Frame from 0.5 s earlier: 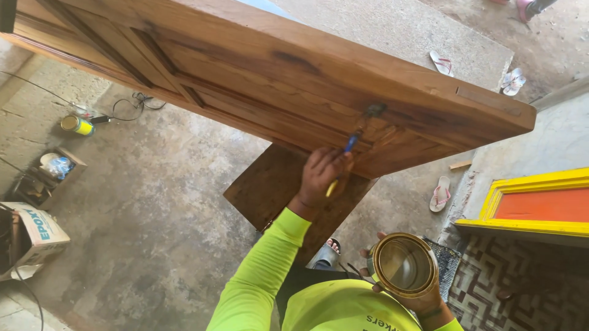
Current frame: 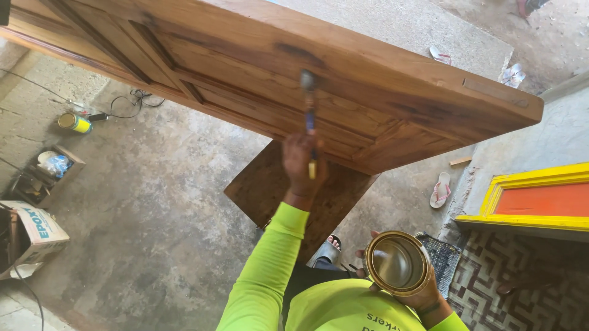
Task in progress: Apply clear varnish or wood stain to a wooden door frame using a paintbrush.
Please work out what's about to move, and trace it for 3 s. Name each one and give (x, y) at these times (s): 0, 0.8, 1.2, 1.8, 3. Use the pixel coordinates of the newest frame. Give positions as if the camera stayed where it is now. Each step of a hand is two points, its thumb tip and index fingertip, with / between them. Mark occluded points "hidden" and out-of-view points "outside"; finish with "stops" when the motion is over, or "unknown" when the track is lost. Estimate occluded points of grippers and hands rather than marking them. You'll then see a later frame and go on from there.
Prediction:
paintbrush with blue and yellow handle: (310, 124) (221, 100) (303, 138) (208, 93) (152, 71)
open metal varnish can: (397, 263) (372, 261) (354, 260) (346, 253) (289, 236)
left hand: (319, 142)/(315, 130) (233, 116)/(225, 110) (300, 157)/(296, 150) (216, 109)/(205, 100) (167, 90)/(158, 80)
right hand: (415, 242)/(372, 235) (386, 239)/(346, 234) (368, 236)/(328, 235) (365, 235)/(321, 226) (306, 225)/(274, 208)

